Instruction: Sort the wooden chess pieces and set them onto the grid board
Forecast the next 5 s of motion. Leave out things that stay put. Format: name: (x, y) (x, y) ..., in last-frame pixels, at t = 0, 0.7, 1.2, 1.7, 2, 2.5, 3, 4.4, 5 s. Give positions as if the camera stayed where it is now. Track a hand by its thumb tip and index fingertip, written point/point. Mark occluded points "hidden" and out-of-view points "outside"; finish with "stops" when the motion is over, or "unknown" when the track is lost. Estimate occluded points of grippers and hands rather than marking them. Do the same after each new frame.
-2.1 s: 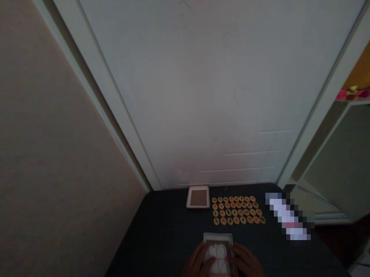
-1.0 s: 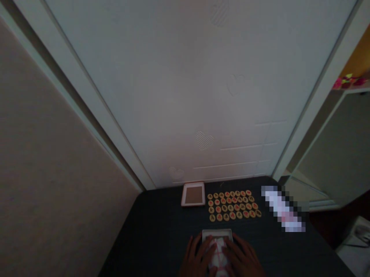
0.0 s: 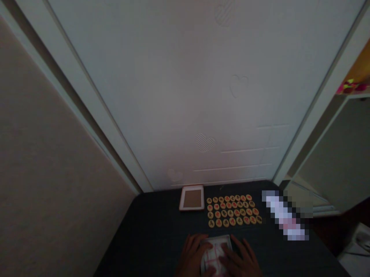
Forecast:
folded white grid sheet with red lines: (215, 259) (214, 252) (215, 253) (215, 254) (215, 260) (216, 263) (216, 265) (219, 257) (220, 257)
left hand: (210, 273)/(212, 249) (210, 263)/(211, 249) unknown
right hand: (226, 268)/(220, 260) (225, 260)/(220, 254) unknown

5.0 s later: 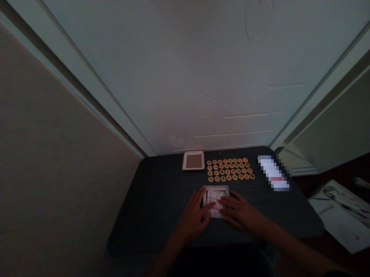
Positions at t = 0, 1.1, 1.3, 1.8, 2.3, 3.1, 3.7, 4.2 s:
left hand: (206, 214)/(215, 204) (206, 211)/(206, 196) (197, 191)/(197, 179) (193, 183)/(194, 171) (195, 189)/(195, 174) (209, 220)/(206, 188) (209, 217)/(207, 188) (203, 194)/(203, 176)
right hand: (226, 219)/(219, 214) (240, 207)/(244, 210) (244, 203)/(256, 214) (248, 205)/(259, 214) (253, 197)/(264, 205) (252, 180)/(253, 175) stops

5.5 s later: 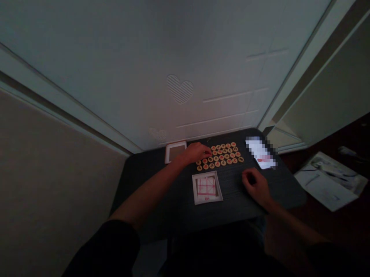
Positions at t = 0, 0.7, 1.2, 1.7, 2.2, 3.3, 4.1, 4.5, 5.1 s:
round wooden chess piece: (236, 148) (236, 148) (236, 148) (236, 148) (236, 148) (240, 146) (208, 171) (198, 179) (199, 178)
left hand: (210, 156)/(212, 155) (222, 148)/(223, 148) (228, 148)/(230, 148) (236, 149)/(237, 150) (235, 149)/(236, 150) (240, 147)/(240, 147) (207, 174)/(209, 170) (198, 183)/(199, 178) (197, 183)/(198, 176)
right hand: (244, 176)/(243, 175) (249, 171)/(248, 170) stops

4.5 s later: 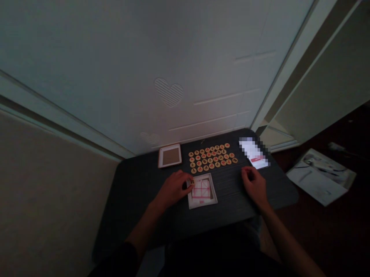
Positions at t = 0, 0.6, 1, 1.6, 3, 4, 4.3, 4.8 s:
folded white grid sheet with red lines: (201, 190) (201, 190) (201, 190) (210, 197) (210, 197) (208, 197) (209, 196) (211, 196)
shallow white square box: (202, 191) (202, 191) (201, 191) (213, 196) stops
round wooden chess piece: (192, 183) (193, 182) (192, 184) (204, 193) hidden (199, 188) stops
left hand: (192, 187)/(193, 181) (191, 187)/(192, 179) (195, 213)/(189, 178) (206, 222)/(202, 185) (206, 222)/(199, 184) (202, 222)/(196, 186) (203, 222)/(197, 187) (203, 223)/(200, 190)
right hand: (243, 171)/(243, 170) (243, 171)/(243, 170) (237, 177)/(235, 175) (207, 195)/(202, 192) (205, 192)/(201, 191) (205, 196)/(199, 193) (217, 197)/(211, 194) (228, 194)/(224, 185)

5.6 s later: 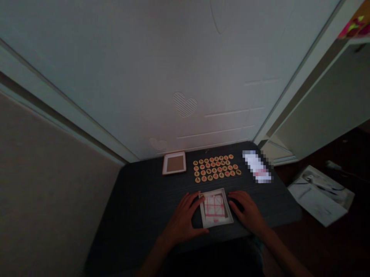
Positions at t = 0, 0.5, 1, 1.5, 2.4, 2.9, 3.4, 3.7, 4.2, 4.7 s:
left hand: (206, 235)/(205, 199) (205, 231)/(201, 195) (190, 192)/(189, 192) (190, 181)/(189, 180) (194, 165)/(194, 163) (193, 173)/(194, 170) (194, 180)/(195, 177) (197, 183)/(198, 179) (198, 185)/(200, 183) (202, 184)/(205, 178)

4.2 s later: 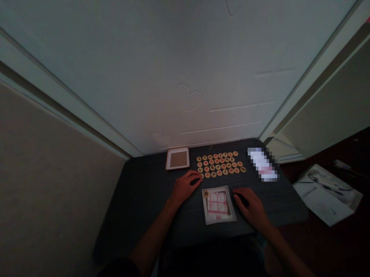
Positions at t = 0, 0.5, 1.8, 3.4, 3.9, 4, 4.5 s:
left hand: (201, 181)/(203, 179) (206, 180)/(208, 174) (208, 175)/(208, 170) (235, 159)/(233, 162) (238, 159)/(235, 160) (240, 159)/(238, 159) (244, 158)/(241, 158)

